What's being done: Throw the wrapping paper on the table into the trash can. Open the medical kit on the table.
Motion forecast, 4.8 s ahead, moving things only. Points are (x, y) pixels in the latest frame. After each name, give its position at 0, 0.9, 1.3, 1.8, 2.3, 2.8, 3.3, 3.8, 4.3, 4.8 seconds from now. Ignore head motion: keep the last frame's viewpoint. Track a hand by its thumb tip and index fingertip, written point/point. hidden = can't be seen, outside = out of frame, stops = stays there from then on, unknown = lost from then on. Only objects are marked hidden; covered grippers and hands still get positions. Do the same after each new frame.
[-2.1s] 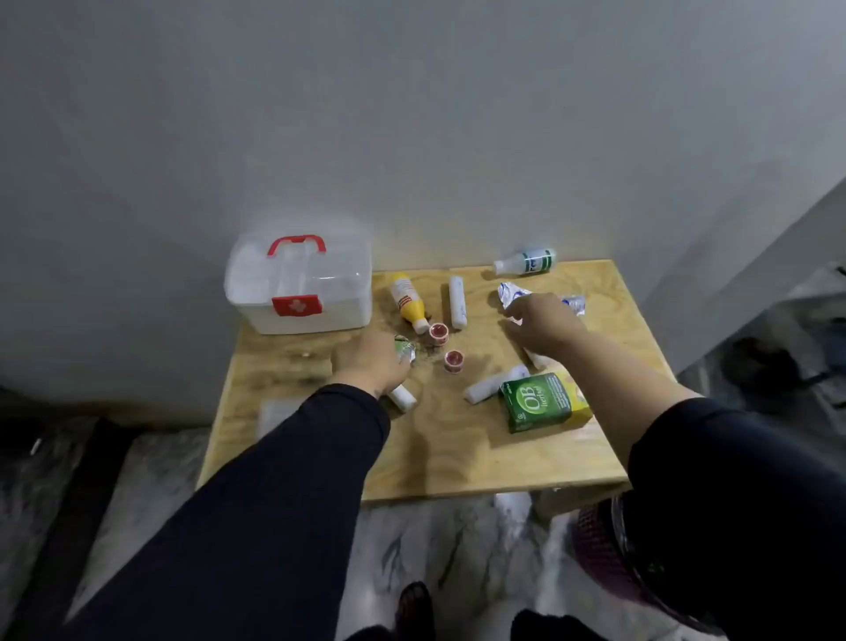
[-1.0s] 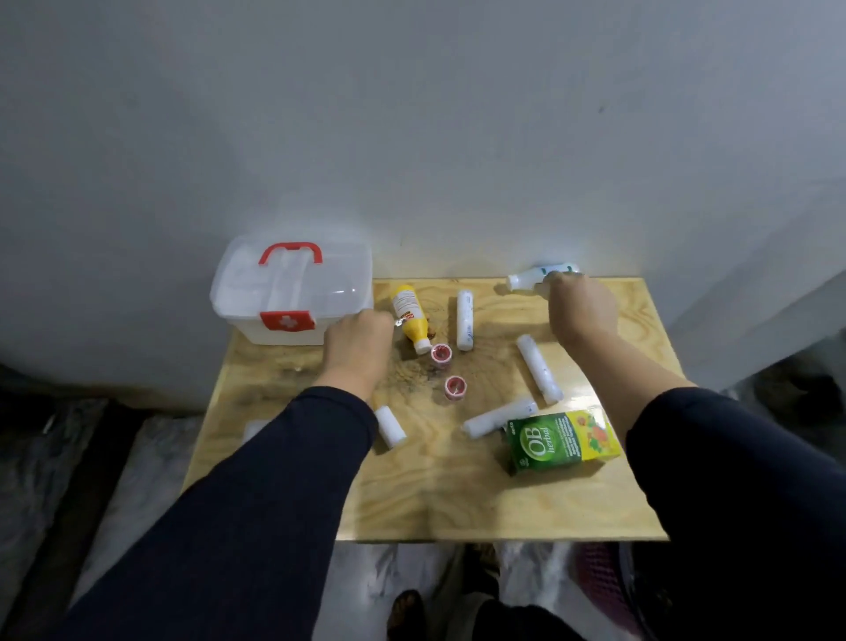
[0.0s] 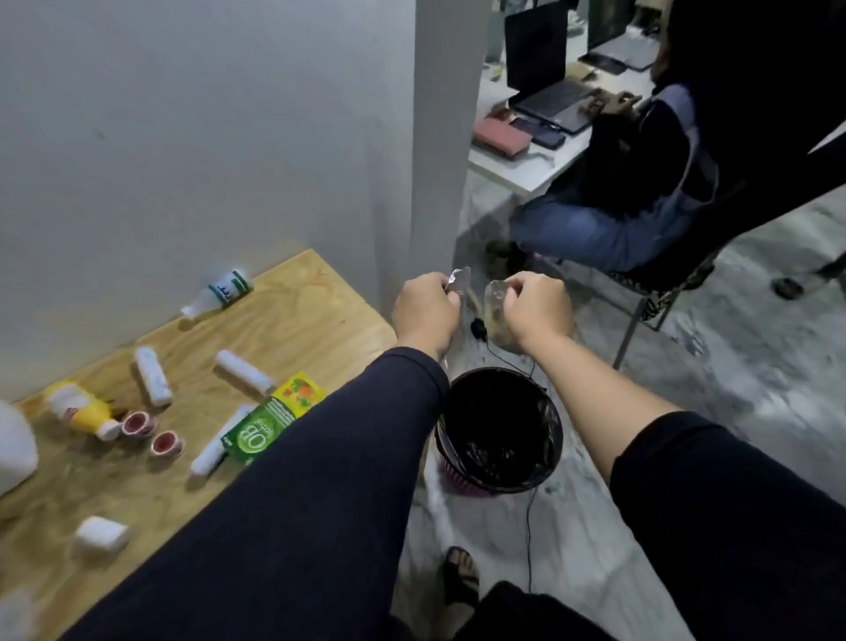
white first aid kit with clear lid and red handle: (13, 447) (13, 447) (13, 447) (13, 447) (13, 447) outside outside outside outside outside
crumpled silver-white wrappers: (496, 307) (476, 448) (476, 448) hidden hidden hidden hidden hidden hidden hidden
left hand: (448, 291)/(453, 302) (485, 358)/(480, 352) (362, 330)/(360, 310) outside outside outside outside outside outside outside
right hand: (514, 288)/(503, 283) (523, 367)/(525, 358) (410, 327)/(415, 304) (66, 470)/(79, 434) outside outside outside outside outside outside

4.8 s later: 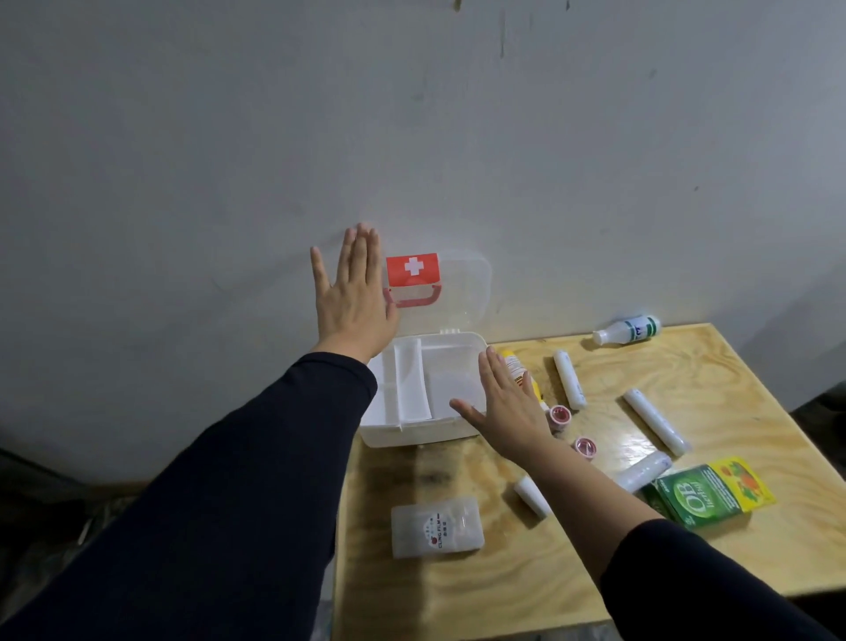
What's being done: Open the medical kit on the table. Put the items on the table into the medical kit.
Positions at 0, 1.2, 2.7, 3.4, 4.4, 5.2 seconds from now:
green and yellow medicine box: (710, 494) (687, 497) (518, 379) (438, 378) (441, 394) (441, 394)
small clear plastic case: (436, 527) (436, 527) (436, 527) (436, 527) (436, 527) (501, 480)
left hand: (392, 292)/(365, 228) (620, 460)/(633, 427) (450, 452)/(414, 402) (411, 422)/(386, 384) (408, 423)/(385, 379) (406, 421)/(383, 376)
right hand: (452, 396)/(485, 348) (733, 508)/(719, 463) (550, 393)/(545, 336) (446, 377)/(450, 357) (464, 487)/(454, 443) (526, 504)/(516, 448)

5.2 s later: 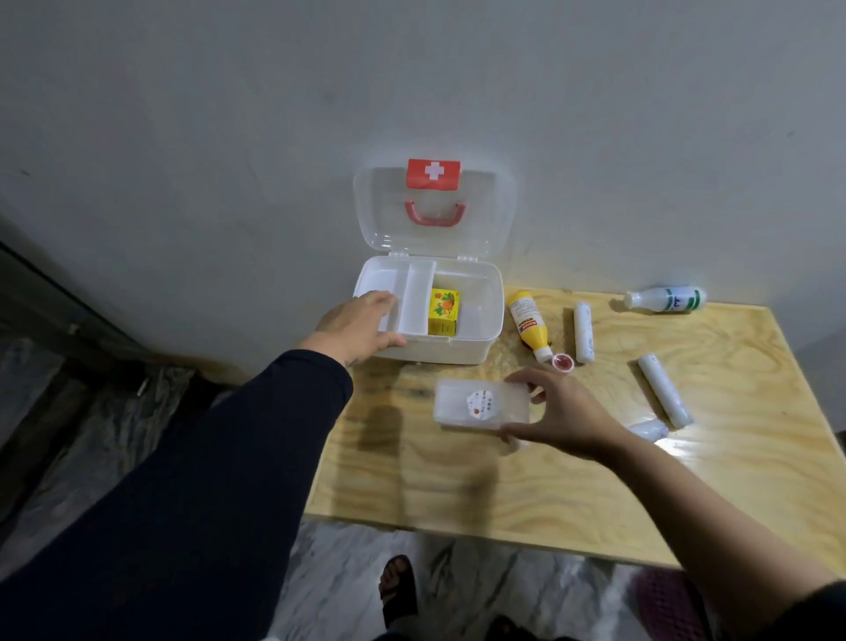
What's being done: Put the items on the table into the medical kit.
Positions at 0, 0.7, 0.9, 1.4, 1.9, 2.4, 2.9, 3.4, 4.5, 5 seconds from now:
small clear plastic case: (481, 404) (459, 288) (449, 294) (443, 299) stops
yellow bottle with white cap: (530, 325) (530, 325) (530, 325) (530, 325) (530, 325) (534, 314) (540, 279) (474, 288) stops
left hand: (405, 335)/(393, 290) (404, 328)/(390, 287) (404, 329)/(391, 287) (403, 328)/(389, 287) (402, 328)/(388, 289) (404, 330)/(389, 290) (403, 328)/(389, 289) (406, 328)/(392, 289) (597, 288)/(590, 280) (618, 294)/(604, 292)
right hand: (500, 432)/(506, 381) (465, 302)/(482, 265) (449, 312)/(466, 277) (470, 291)/(481, 267) (559, 340)/(571, 331) (550, 333)/(555, 318) (549, 260)/(559, 239) (483, 266)/(482, 245) (647, 316)/(652, 295) (651, 298)/(630, 285)

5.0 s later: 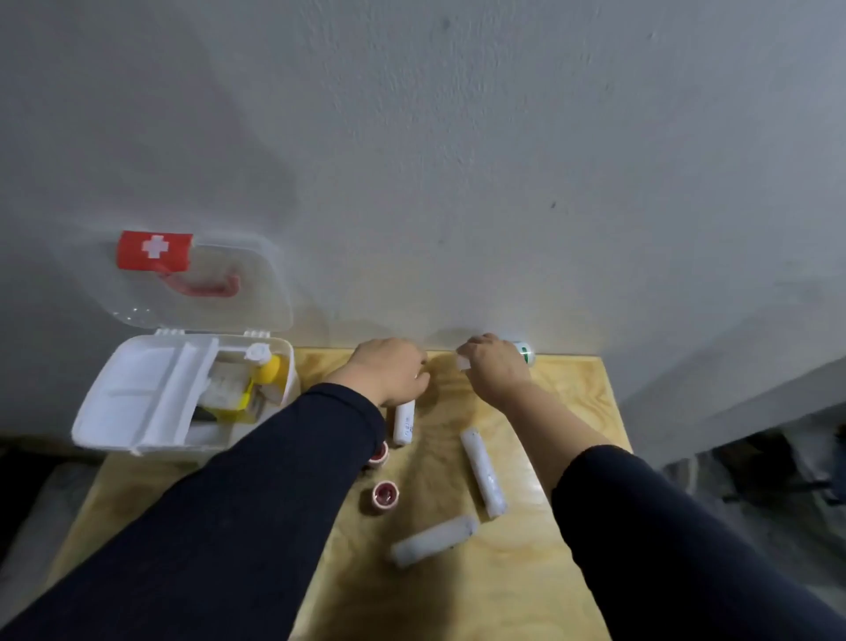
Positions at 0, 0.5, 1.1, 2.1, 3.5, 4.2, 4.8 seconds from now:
white bottle with green label: (509, 354) (497, 338) (347, 362) (255, 406) stops
long white bandage roll: (482, 472) (482, 472) (482, 472) (482, 472) (450, 500) (413, 487) (200, 377)
long white bandage roll: (434, 541) (434, 541) (434, 541) (434, 541) (434, 541) (393, 484) (183, 375)
left hand: (426, 369)/(422, 362) (425, 369)/(425, 357) (276, 380)/(294, 364) (174, 437)/(173, 380) (193, 423)/(187, 377) (195, 426)/(188, 376) (184, 431)/(167, 374)
right hand: (476, 362)/(460, 346) (491, 340)/(495, 324) (330, 329)/(359, 308) (246, 392)/(268, 362) (468, 526)/(458, 481) (387, 493)/(388, 521) (171, 396)/(168, 408)

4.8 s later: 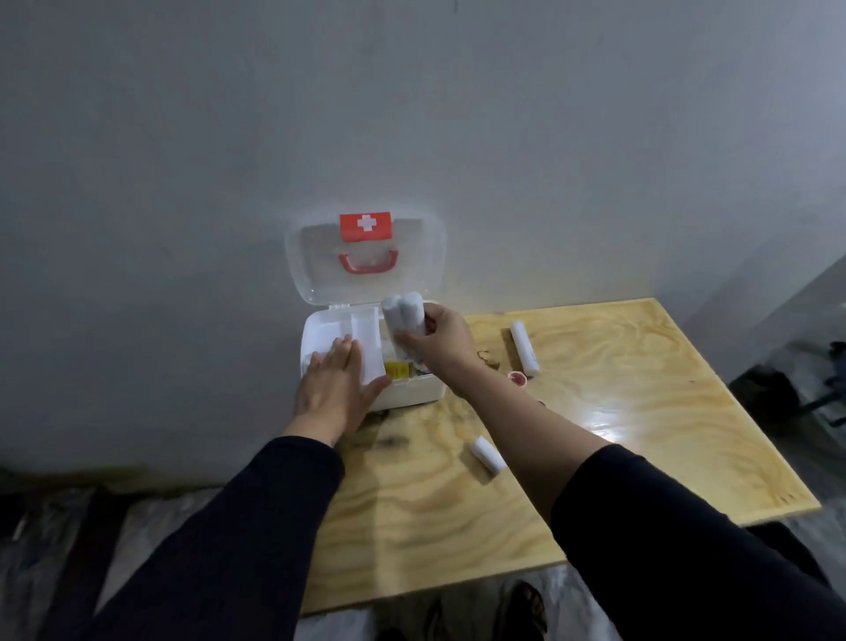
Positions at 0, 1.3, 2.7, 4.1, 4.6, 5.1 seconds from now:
long white bandage roll: (524, 348) (524, 348) (516, 336) hidden (360, 350) (360, 350)
long white bandage roll: (412, 315) (408, 358) stops
long white bandage roll: (395, 317) (392, 361) stops
short white bandage roll: (488, 456) (488, 456) (523, 340) hidden hidden hidden
left hand: (384, 371)/(350, 335) (383, 372)/(351, 336) (383, 372)/(351, 333) (354, 377)/(301, 337) (351, 376)/(301, 335) (381, 373)/(351, 334)
right hand: (395, 331)/(408, 332) (468, 359)/(462, 342) (514, 327)/(525, 327) (329, 339)/(328, 311) (364, 323)/(364, 304) (508, 368)/(511, 353)

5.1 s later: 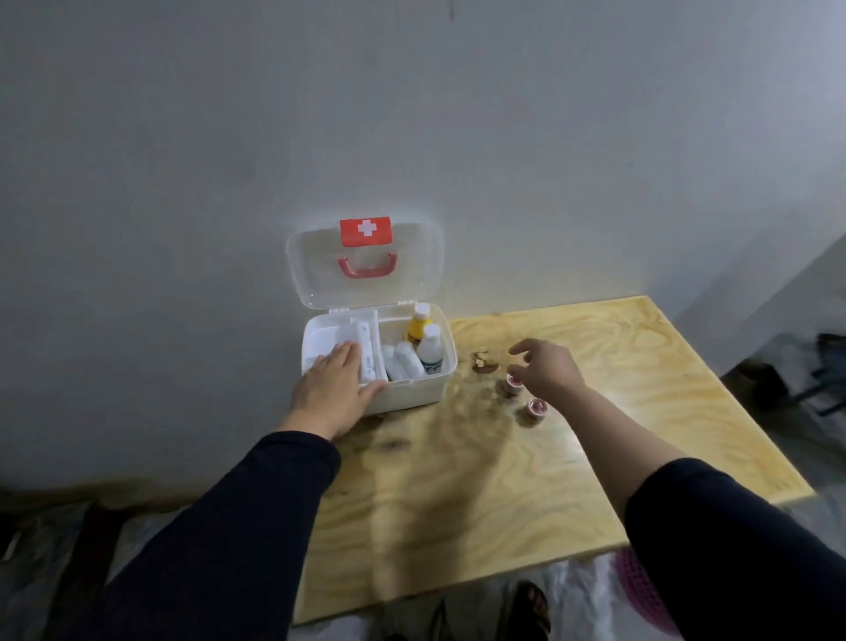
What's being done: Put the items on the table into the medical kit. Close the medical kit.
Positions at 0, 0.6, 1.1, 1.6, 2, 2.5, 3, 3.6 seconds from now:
white first aid kit with clear lid and red handle: (374, 320) (374, 320) (374, 320) (374, 320) (374, 320) (374, 320) (380, 331) (385, 351)
small red and white tape roll: (513, 383) (514, 395) (485, 308) (341, 325) (321, 338) (338, 327) (338, 327) hidden
left hand: (386, 376)/(354, 338) (383, 376)/(354, 336) (375, 373)/(315, 327) (358, 375)/(309, 338) (359, 370)/(320, 337) (355, 374)/(314, 333) (356, 374)/(300, 334) (369, 364)/(336, 309)
right hand: (510, 368)/(512, 354) (533, 403)/(510, 391) (477, 307)/(478, 287) (358, 320)/(324, 316) (345, 331)/(309, 326) (390, 244)/(371, 209) (389, 257)/(381, 238) (414, 390)/(401, 362)

